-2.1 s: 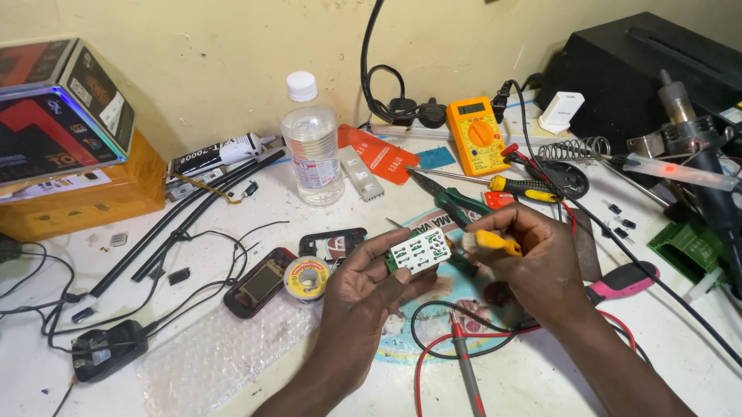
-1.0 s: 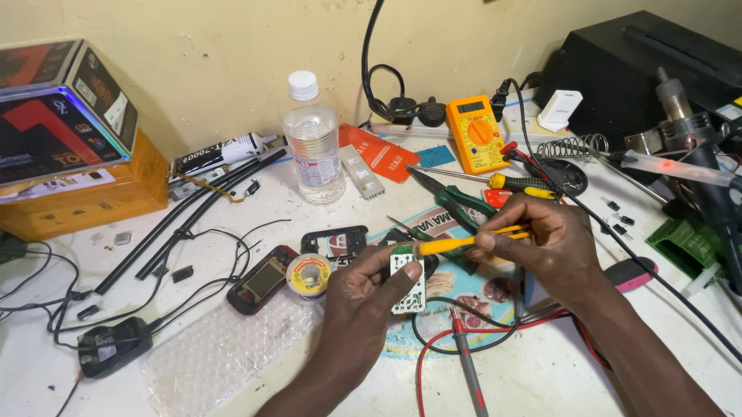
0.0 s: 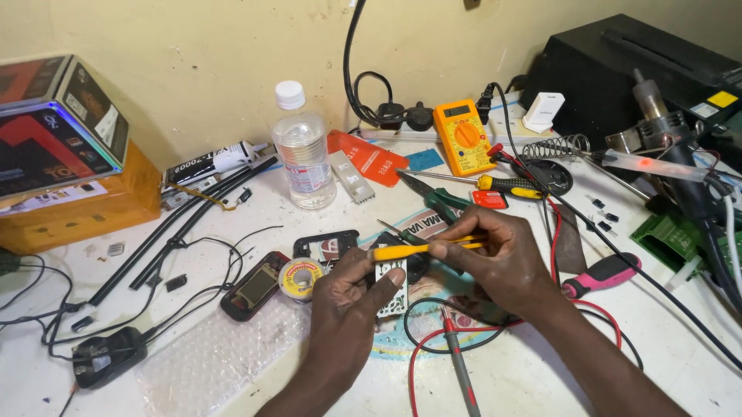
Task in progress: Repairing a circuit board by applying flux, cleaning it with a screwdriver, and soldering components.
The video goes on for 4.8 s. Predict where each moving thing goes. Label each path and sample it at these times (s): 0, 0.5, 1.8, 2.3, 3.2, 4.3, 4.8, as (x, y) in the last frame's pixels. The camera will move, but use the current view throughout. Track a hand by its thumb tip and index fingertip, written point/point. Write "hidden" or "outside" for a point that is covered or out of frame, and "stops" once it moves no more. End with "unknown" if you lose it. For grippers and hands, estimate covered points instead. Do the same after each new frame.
small green and white circuit board: (391, 284) (391, 279) (387, 276) (387, 276) (390, 276) (389, 273) (360, 267)
yellow-handled brush: (427, 248) (472, 208) (445, 218) stops
green precision screwdriver: (416, 241) (416, 241) (421, 247) (401, 244) stops
left hand: (402, 271)/(407, 252) (401, 267)/(404, 236) (399, 269)/(404, 236) (403, 268)/(410, 244) (410, 278)/(406, 246) (406, 274)/(405, 248) (373, 261)/(366, 237)
right hand: (433, 250)/(440, 248) (485, 216)/(488, 212) (459, 267)/(461, 268) (446, 270)/(426, 256) (461, 293)/(460, 278) (477, 272)/(455, 268) (458, 283)/(460, 278)

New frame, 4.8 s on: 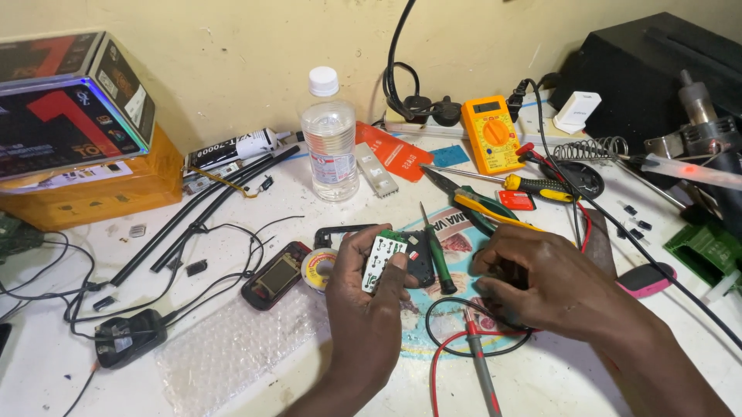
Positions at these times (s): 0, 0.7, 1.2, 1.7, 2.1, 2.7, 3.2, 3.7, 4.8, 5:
small green and white circuit board: (384, 262) (392, 264) (419, 279) (429, 284) (427, 285) (432, 287) stops
thin metal tweezers: hidden hidden (469, 235) (469, 256) (470, 261) (472, 262) (476, 262) (472, 263) stops
left hand: (398, 256)/(390, 232) (408, 261)/(403, 234) (430, 266)/(421, 252) (440, 273)/(425, 258) (437, 274)/(426, 259) (443, 275)/(434, 263) stops
right hand: (482, 283)/(483, 278) (429, 261)/(419, 255) (477, 242)/(460, 226) (458, 266)/(460, 252) (454, 271)/(456, 256) (453, 270)/(457, 259) (456, 271)/(459, 261) (455, 268)/(454, 263) stops

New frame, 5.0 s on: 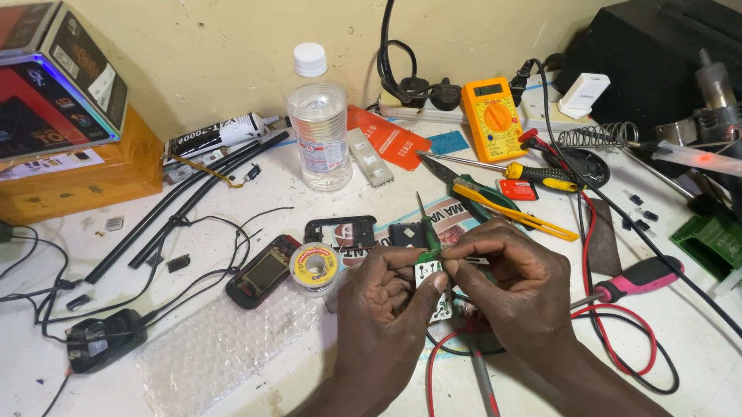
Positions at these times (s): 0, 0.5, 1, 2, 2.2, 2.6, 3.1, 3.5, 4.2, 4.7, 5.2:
small green and white circuit board: (431, 287) (432, 285) (434, 287) (436, 290) (436, 288) (435, 287) (435, 289) (421, 269) (422, 278) (420, 279) (430, 281)
thin metal tweezers: (470, 261) (469, 256) (472, 256) (473, 260) (475, 257) (473, 258) (473, 259) (473, 259) (475, 258) (471, 256) (489, 244)
left hand: (443, 275)/(434, 257) (444, 275)/(436, 258) (444, 276)/(436, 260) (447, 279)/(440, 263) (447, 278)/(440, 262) (447, 277)/(438, 262) (447, 278)/(436, 261) (427, 265)/(439, 229) (431, 272)/(434, 259) (427, 270)/(433, 261) (438, 276)/(437, 259)
right hand: (451, 260)/(451, 258) (451, 260)/(454, 256) (455, 261)/(455, 255) (455, 266)/(457, 263) (457, 261)/(459, 260) (455, 261)/(458, 257) (454, 263)/(454, 262) (478, 242)/(474, 231) (454, 264)/(442, 248) (448, 269)/(441, 247) (457, 238)/(454, 244)

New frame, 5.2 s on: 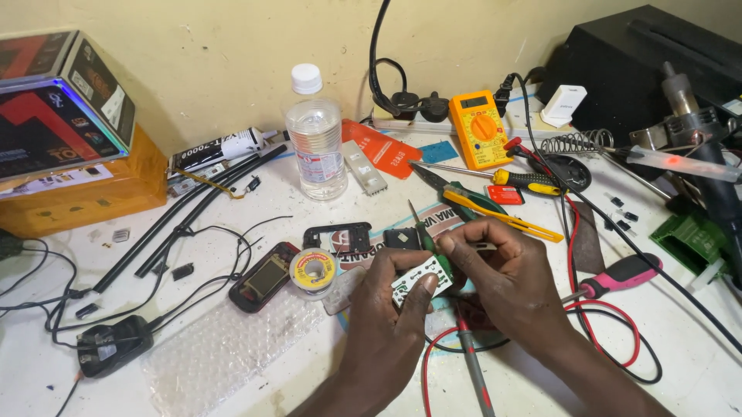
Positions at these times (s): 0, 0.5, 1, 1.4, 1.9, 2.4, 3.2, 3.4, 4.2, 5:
small green and white circuit board: (422, 281) (413, 274) (413, 274) (424, 287) (420, 288) (408, 271) (414, 277) (415, 275) (421, 278) (428, 284)
thin metal tweezers: (477, 246) (475, 251) (474, 255) (480, 260) (477, 259) (464, 258) stops
left hand: (429, 276)/(428, 261) (414, 269)/(421, 256) (420, 268)/(425, 254) (430, 280)/(434, 264) (431, 279)/(432, 264) (414, 265)/(416, 247) (418, 268)/(432, 244) (418, 268)/(429, 244) (422, 264)/(418, 249) (434, 276)/(432, 246)
right hand: (446, 241)/(444, 246) (468, 238)/(450, 231) (444, 274)/(434, 250) (440, 253)/(457, 274) (441, 259)/(447, 269) (446, 265)/(432, 246) (446, 261)/(435, 252) (460, 260)/(439, 252) (442, 270)/(438, 249) (453, 256)/(442, 250)

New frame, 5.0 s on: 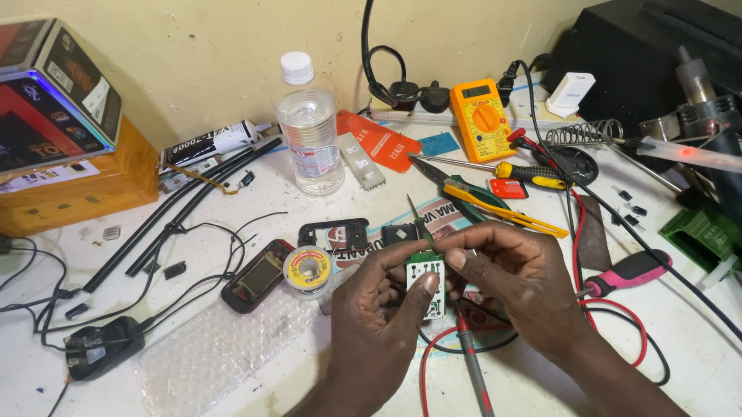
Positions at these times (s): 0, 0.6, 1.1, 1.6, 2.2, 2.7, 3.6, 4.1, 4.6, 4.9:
small green and white circuit board: (425, 285) (427, 288) (427, 289) (426, 290) (427, 291) (425, 289) (427, 290) (423, 284) (402, 279) (405, 272)
left hand: (431, 276)/(429, 245) (432, 279)/(431, 249) (432, 279)/(432, 253) (430, 281)/(429, 254) (431, 280)/(432, 254) (431, 277)/(431, 251) (433, 278)/(434, 252) (426, 275)/(430, 248) (410, 269)/(411, 237) (401, 275)/(411, 244)
right hand: (452, 254)/(441, 248) (446, 257)/(443, 264) (450, 256)/(447, 267) (437, 268)/(445, 269) (451, 256)/(444, 265) (448, 248)/(446, 262) (477, 222)/(478, 234) (477, 234)/(460, 229) (496, 229)/(489, 214) (535, 203)/(532, 201)

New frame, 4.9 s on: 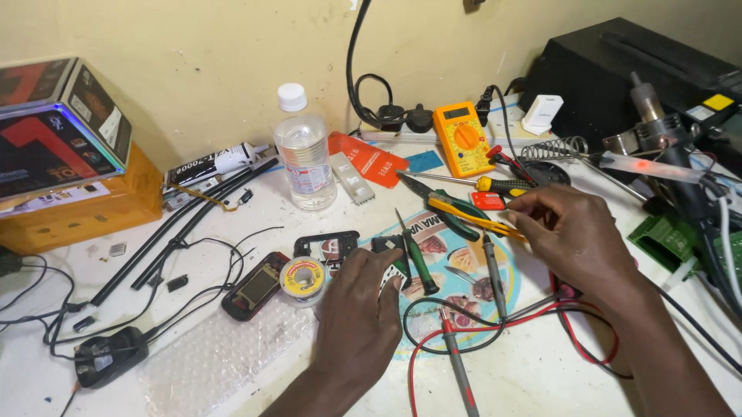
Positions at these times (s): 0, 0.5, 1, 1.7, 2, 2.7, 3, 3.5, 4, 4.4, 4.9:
soldering iron with translucent handle: (642, 166) (644, 168) (707, 159) (709, 158) (710, 156) (559, 204) (536, 217) (555, 213) (550, 202) (532, 213) (517, 241)
gray sandpaper strip: (568, 241) (568, 241) (568, 241) (593, 229) (539, 231) (396, 235) (403, 234) (396, 230) (398, 233) (398, 232) (405, 235)
left hand: (392, 281)/(401, 252) (382, 286)/(394, 248) (538, 292)/(555, 281) (601, 264)/(571, 247) (594, 235)/(581, 243) (396, 252)/(407, 216) (401, 268)/(411, 213) (400, 269)/(405, 208) (396, 275)/(407, 209) stops
right hand: (514, 213)/(512, 211) (643, 155)/(643, 160) outside/(730, 149) outside/(724, 163) outside/(728, 162) (549, 206)/(550, 195) (517, 233)/(525, 218) (531, 229)/(547, 214) (543, 217)/(540, 197) (530, 203)/(531, 211) (521, 236)/(517, 234)

